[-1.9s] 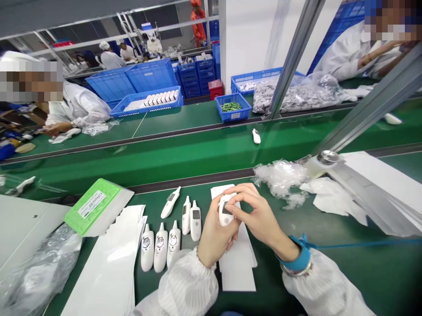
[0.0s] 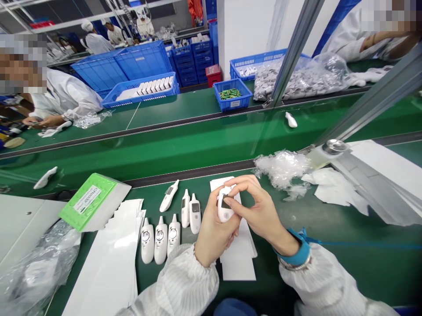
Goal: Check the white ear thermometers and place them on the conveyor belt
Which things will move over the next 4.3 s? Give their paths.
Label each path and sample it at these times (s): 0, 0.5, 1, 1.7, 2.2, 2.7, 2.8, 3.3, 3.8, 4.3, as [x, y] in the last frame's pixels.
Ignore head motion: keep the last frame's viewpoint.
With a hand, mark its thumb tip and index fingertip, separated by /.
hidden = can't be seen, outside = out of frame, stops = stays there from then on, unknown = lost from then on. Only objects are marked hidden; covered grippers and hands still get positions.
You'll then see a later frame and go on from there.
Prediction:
white ear thermometer: [225, 205] [234, 216] [239, 212] [170, 134] [171, 137] stops
white ear thermometer: [169, 196] [169, 196] [169, 196] [164, 200] [160, 203] [146, 199] [141, 210] [160, 251] [155, 228] [176, 212]
left hand: [241, 212]/[231, 188] [238, 208]/[233, 188] [231, 195]/[239, 191] [188, 136]/[183, 135] [172, 191]/[167, 189] [176, 192]/[171, 190] [181, 193]/[175, 189] [213, 223]/[211, 209] [204, 214]/[193, 194] [203, 204]/[195, 196]
right hand: [228, 197]/[231, 200] [224, 202]/[224, 179] [230, 185]/[224, 182] [243, 182]/[243, 183] unknown

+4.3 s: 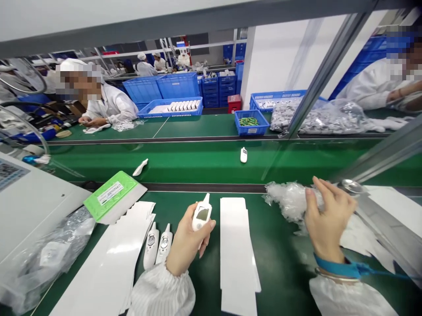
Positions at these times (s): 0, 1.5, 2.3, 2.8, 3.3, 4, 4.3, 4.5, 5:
white ear thermometer: [201, 216] [217, 210] [218, 211] [222, 210] [234, 219] [239, 221] [240, 220] [239, 219] [241, 223]
left hand: [216, 218]/[208, 208] [226, 209]/[217, 204] [228, 210]/[219, 204] [235, 212]/[225, 204] [251, 231]/[239, 209] [256, 230]/[240, 210] [257, 229]/[241, 210] [257, 230]/[242, 210] [242, 221]/[242, 211]
right hand: [310, 191]/[311, 182] [238, 209]/[235, 210] [235, 218]/[235, 221] [236, 211]/[236, 217] [238, 216]/[238, 222] [240, 217]/[241, 223] [240, 217]/[241, 224] [240, 217]/[241, 224] [244, 208]/[245, 201]

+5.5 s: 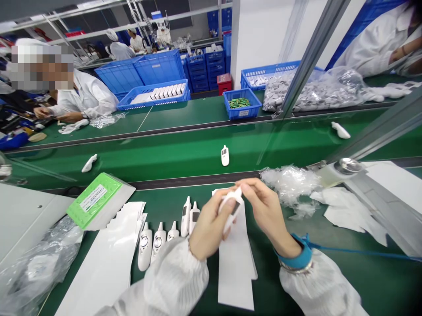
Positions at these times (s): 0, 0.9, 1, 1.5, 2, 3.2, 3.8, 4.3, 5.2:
white ear thermometer: [230, 210] [183, 139] stops
white ear thermometer: [225, 156] [214, 155] [210, 161] [208, 181] [203, 188] [213, 200] stops
left hand: [231, 192]/[235, 190] [212, 144]/[216, 146] [221, 157]/[221, 154] [225, 183]/[205, 154] [223, 189]/[198, 156] [226, 199]/[216, 190] [221, 198]/[211, 191] stops
right hand: [239, 182]/[236, 183] [217, 161]/[213, 159] [219, 165]/[213, 163] [219, 169]/[217, 176] [220, 173]/[218, 177] [252, 205]/[251, 202] [237, 203]/[233, 200] [235, 198]/[233, 201] [236, 207]/[234, 206]

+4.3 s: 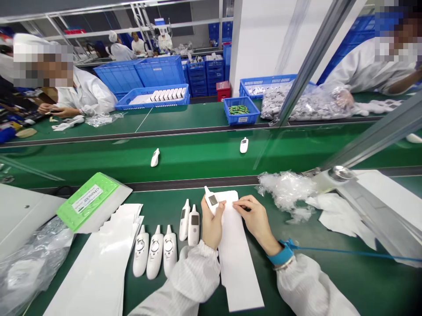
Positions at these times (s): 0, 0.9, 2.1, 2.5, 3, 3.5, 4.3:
white ear thermometer: [212, 203] [214, 202] [236, 226] [238, 227] [237, 224] [240, 226] [242, 228]
left hand: [220, 201]/[212, 196] [223, 201]/[213, 194] [254, 232]/[238, 199] [256, 234]/[238, 199] [256, 233]/[237, 198] [259, 235]/[240, 200] [244, 218]/[245, 201]
right hand: [235, 202]/[232, 206] [236, 211]/[234, 210] [238, 211]/[240, 218] [239, 211]/[241, 218] [238, 220]/[241, 227] [241, 212]/[242, 220] [243, 206]/[244, 193]

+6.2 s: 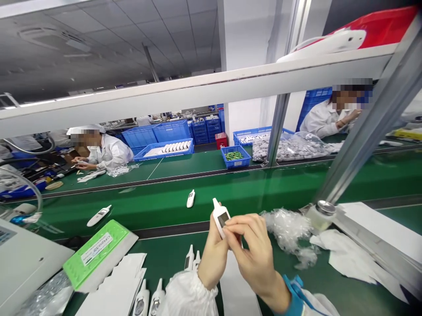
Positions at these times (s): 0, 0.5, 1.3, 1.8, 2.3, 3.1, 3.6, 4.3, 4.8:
white ear thermometer: [223, 221] [215, 236] [217, 263] [216, 261] [217, 261] [228, 273] [229, 277] [232, 279] [237, 281]
left hand: [238, 226]/[221, 202] [230, 235]/[215, 209] [231, 267]/[221, 253] [230, 268]/[220, 252] [231, 269]/[221, 251] [252, 288]/[243, 256] [252, 291]/[245, 259] [246, 283]/[244, 257] [247, 278]/[247, 255]
right hand: [230, 229]/[226, 234] [288, 214]/[294, 214] [248, 276]/[242, 267] [246, 294]/[242, 296] [246, 304]/[246, 309] [236, 274]/[238, 280] [236, 267]/[239, 274] [236, 263]/[241, 255] [231, 261]/[232, 251]

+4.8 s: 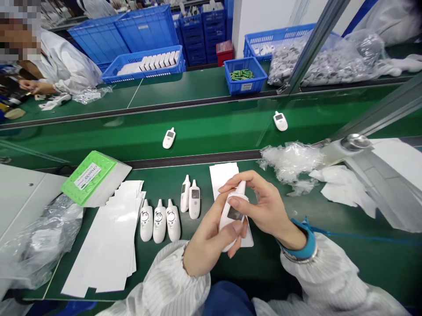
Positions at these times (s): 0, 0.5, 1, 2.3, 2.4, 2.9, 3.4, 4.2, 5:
white ear thermometer: [233, 216] [213, 72] [225, 84] [225, 84] [225, 84] [225, 84] [225, 84] hidden hidden
white ear thermometer: [169, 138] [169, 138] [185, 124] hidden hidden [221, 220] [184, 201] [110, 263] [21, 281]
glossy white backing sheet: [224, 175] [224, 175] [224, 175] [224, 175] [224, 175] [224, 175] [224, 175] [224, 175] [122, 239]
left hand: [245, 214]/[245, 190] [222, 113]/[219, 115] [196, 128]/[190, 125] [220, 190]/[229, 169] [221, 191]/[230, 170] [244, 210]/[237, 171] [229, 189]/[218, 174] [202, 215]/[196, 203] [108, 236]/[106, 234]
right hand: [228, 198]/[229, 187] [269, 152]/[271, 145] [259, 154]/[260, 147] [233, 172]/[228, 178] [234, 174]/[229, 179] [244, 190]/[245, 197] [323, 161]/[329, 161] unknown

